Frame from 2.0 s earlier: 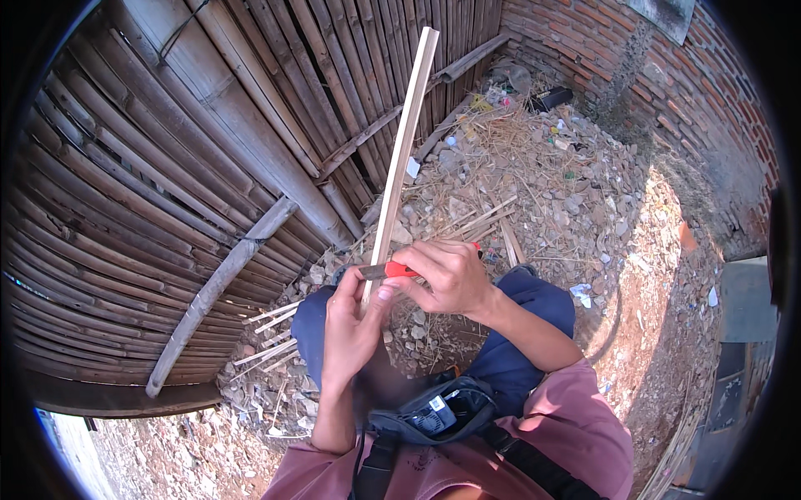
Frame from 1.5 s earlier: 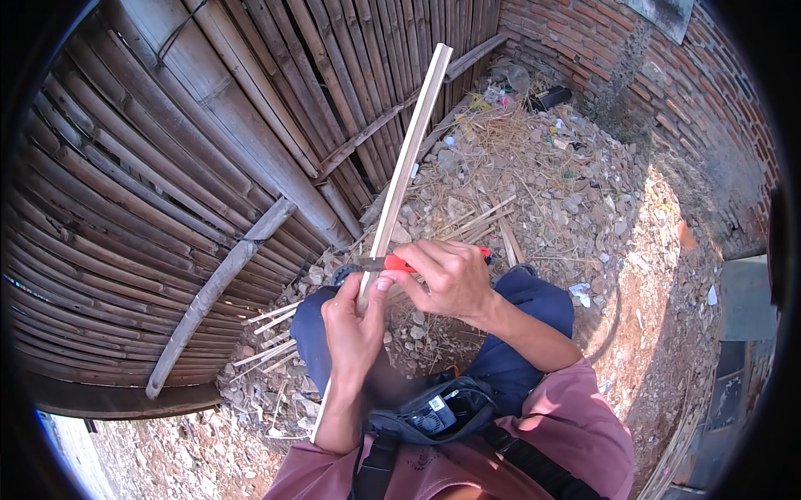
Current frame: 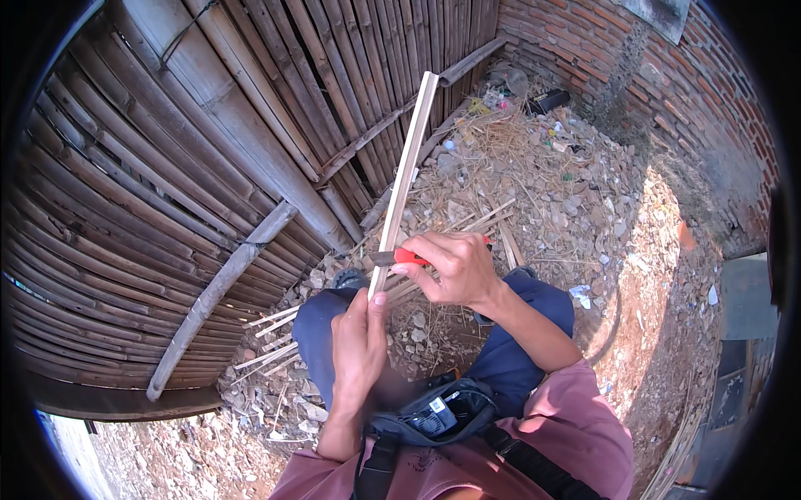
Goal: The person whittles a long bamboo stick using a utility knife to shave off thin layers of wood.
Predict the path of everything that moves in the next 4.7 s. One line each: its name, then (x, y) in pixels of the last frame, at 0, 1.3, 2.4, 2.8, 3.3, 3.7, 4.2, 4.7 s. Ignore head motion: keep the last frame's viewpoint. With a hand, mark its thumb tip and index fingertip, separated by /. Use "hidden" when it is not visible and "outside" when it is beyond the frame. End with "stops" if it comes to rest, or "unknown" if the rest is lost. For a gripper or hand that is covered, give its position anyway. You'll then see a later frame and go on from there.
long pale bamboo stick: (388, 245) (393, 255) (379, 278) (384, 277) (383, 262) (391, 250) (397, 244) (396, 258)
red utility knife: (411, 256) (433, 215) (435, 170) (451, 175) (421, 238) (409, 268) (417, 256) (425, 244)
left hand: (380, 292)/(381, 308) (380, 312)/(377, 330) (366, 338)/(363, 353) (369, 338)/(366, 353) (367, 312)/(377, 310) (381, 299)/(381, 282) (382, 305)/(388, 295) (384, 312)/(387, 304)
right hand: (396, 267)/(411, 254) (415, 221)/(429, 214) (417, 170)/(429, 170) (429, 176)/(435, 177) (402, 245)/(412, 232) (392, 279)/(407, 265) (399, 265)/(416, 252) (406, 254)/(421, 240)

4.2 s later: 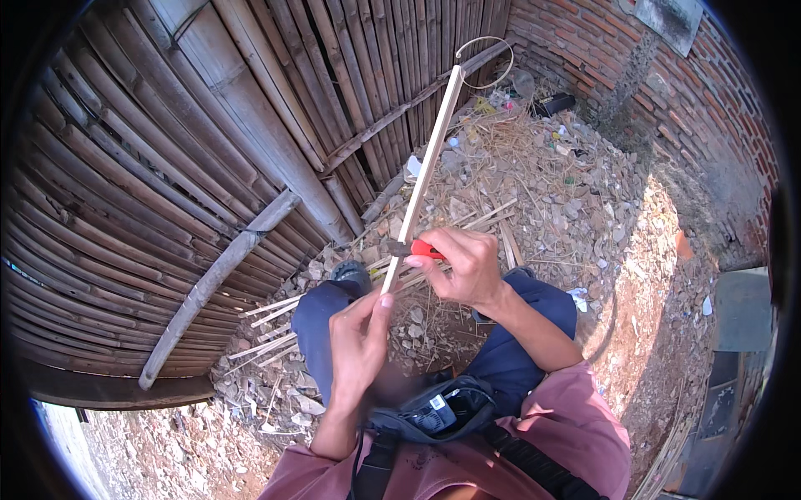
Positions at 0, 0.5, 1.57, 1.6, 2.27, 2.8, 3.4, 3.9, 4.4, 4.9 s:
long pale bamboo stick: (404, 237) (402, 252) (404, 254) (404, 254) (425, 305) (390, 280) (405, 263) (405, 243) (405, 246) (414, 255)
red utility knife: (425, 250) (433, 238) (446, 218) (446, 217) (513, 146) (508, 175) (513, 169) (432, 253) (436, 247) (472, 203)
left hand: (387, 299)/(393, 288) (388, 305)/(391, 297) (386, 311)/(388, 304) (384, 311)/(388, 304) (390, 357)/(391, 348) (381, 320)/(377, 302) (394, 304)/(381, 275) (395, 300)/(377, 269) (394, 303)/(378, 277) (400, 315)/(384, 292)
right hand: (407, 258)/(424, 246) (414, 247)/(429, 234) (425, 225)/(440, 218) (425, 225)/(440, 217) (495, 134)/(496, 142) (492, 167)/(499, 163) (495, 170)/(501, 172) (410, 266)/(429, 251) (416, 254)/(437, 244) (455, 202)/(467, 201)

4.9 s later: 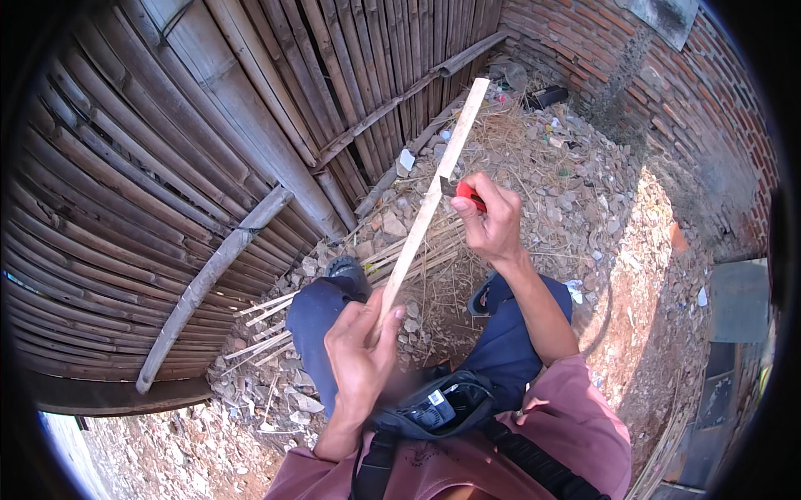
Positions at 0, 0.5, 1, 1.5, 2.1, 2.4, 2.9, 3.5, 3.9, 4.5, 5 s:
long pale bamboo stick: (411, 249) (414, 266) (416, 259) (435, 236) (442, 228) (429, 221) (430, 222) (415, 222) (421, 222) (429, 221) (411, 213)
red utility knife: (468, 195) (516, 160) (494, 185) (517, 172) (510, 180) (507, 175) (496, 181) (465, 178) (493, 166) (504, 164) (444, 219)
left hand: (397, 311)/(381, 287) (392, 333)/(377, 307) (398, 313)/(386, 289) (431, 265)/(414, 268) (433, 265)/(434, 263) (423, 266)/(426, 267) (418, 268)/(429, 269) (402, 263)/(424, 233) (416, 249)/(430, 242) (415, 241)/(437, 241) (407, 241)/(418, 231)
right hand: (451, 194)/(463, 193) (522, 137)/(495, 143) (474, 166)/(456, 164) (486, 163)/(484, 147) (466, 189)/(475, 166) (472, 182)/(474, 161) (460, 177)/(455, 160) (458, 183)/(468, 168) (474, 165)/(487, 159) (484, 161)/(496, 152) (427, 229)/(440, 208)

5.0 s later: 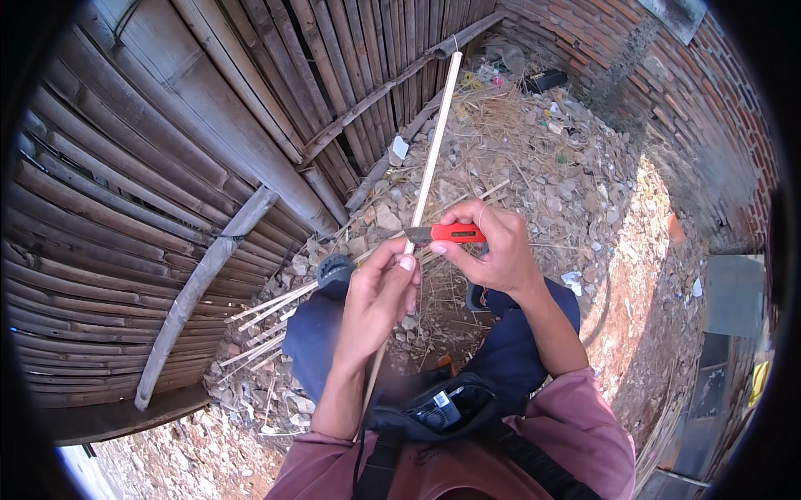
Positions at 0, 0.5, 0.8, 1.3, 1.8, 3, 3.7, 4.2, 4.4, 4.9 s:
long pale bamboo stick: (414, 225) (405, 228) (401, 231) (397, 231) (396, 232) (399, 235) (398, 235) (394, 237) stops
red utility knife: (453, 234) (440, 242) (438, 243) (427, 253) (427, 252) (436, 244) (438, 240) (428, 254) stops
left hand: (411, 259)/(422, 245) (410, 253)/(413, 234) (413, 261)/(400, 224) (414, 268)/(397, 225) (414, 263)/(396, 223) (403, 276)/(393, 232) (398, 266)/(393, 232) (408, 272)/(393, 229) (407, 271)/(391, 229) (417, 278)/(392, 231)
right hand: (434, 246)/(449, 221) (422, 254)/(439, 234) (424, 255)/(435, 236) (425, 268)/(422, 246) (425, 265)/(423, 242) (431, 254)/(429, 236) (431, 250)/(432, 228) (423, 265)/(420, 243) stops

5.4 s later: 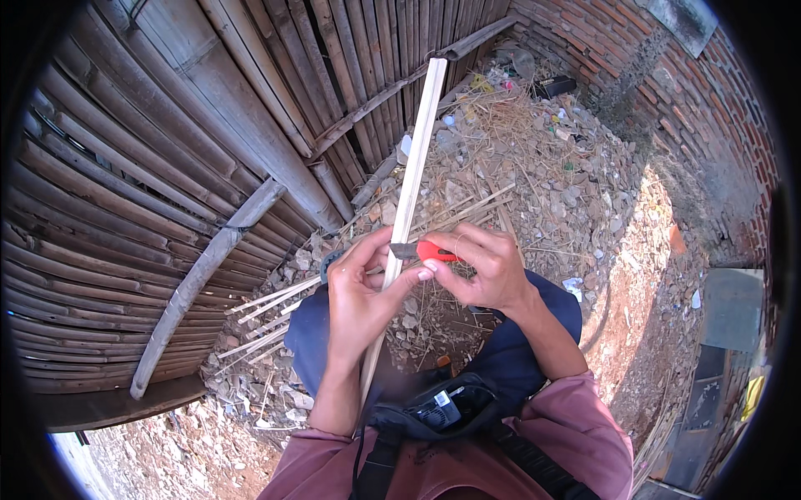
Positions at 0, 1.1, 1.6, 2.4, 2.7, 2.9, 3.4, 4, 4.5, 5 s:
red utility knife: (434, 251) (439, 248) (439, 246) (440, 239) (447, 226) (445, 233) (442, 235) (445, 228) (458, 206) (479, 167)
left hand: (426, 270)/(401, 229) (427, 263)/(401, 225) (427, 263)/(401, 228) (425, 257)/(402, 228) (427, 251)/(405, 226) (428, 251)/(404, 221) (428, 253)/(405, 224) (427, 250)/(407, 221) (426, 256)/(404, 230) (421, 267)/(401, 239)
right hand: (432, 264)/(428, 238) (436, 260)/(433, 234) (436, 259)/(432, 232) (438, 254)/(436, 224) (439, 239)/(442, 212) (441, 245)/(437, 221) (438, 248)/(435, 222) (440, 239)/(439, 214) (450, 214)/(451, 189) (466, 171)/(467, 149)

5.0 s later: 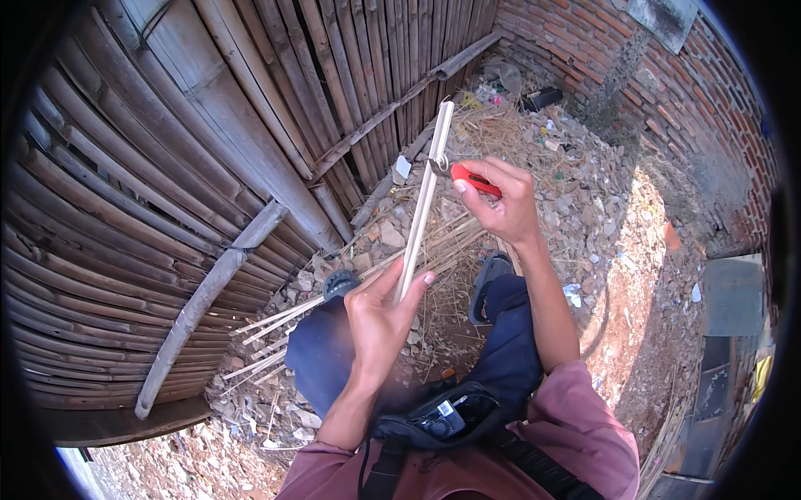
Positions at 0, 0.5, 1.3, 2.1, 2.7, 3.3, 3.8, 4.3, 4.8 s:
red utility knife: (472, 180) (506, 190) (439, 252) (435, 256) (435, 254) (434, 248) (432, 243) (495, 178) (444, 246)
left hand: (423, 278)/(402, 252) (412, 272)/(393, 251) (429, 276)/(400, 237) (425, 273)/(398, 242) (421, 270)/(395, 239) (415, 265)/(394, 241) (415, 263)/(388, 240) (430, 280)/(404, 252) (420, 271)/(397, 241)
right hand: (460, 185)/(460, 165) (497, 182)/(502, 189) (429, 263)/(431, 243) (429, 266)/(429, 247) (428, 266)/(428, 245) (426, 261)/(429, 239) (424, 254)/(426, 235) (476, 175)/(485, 166) (431, 258)/(436, 239)

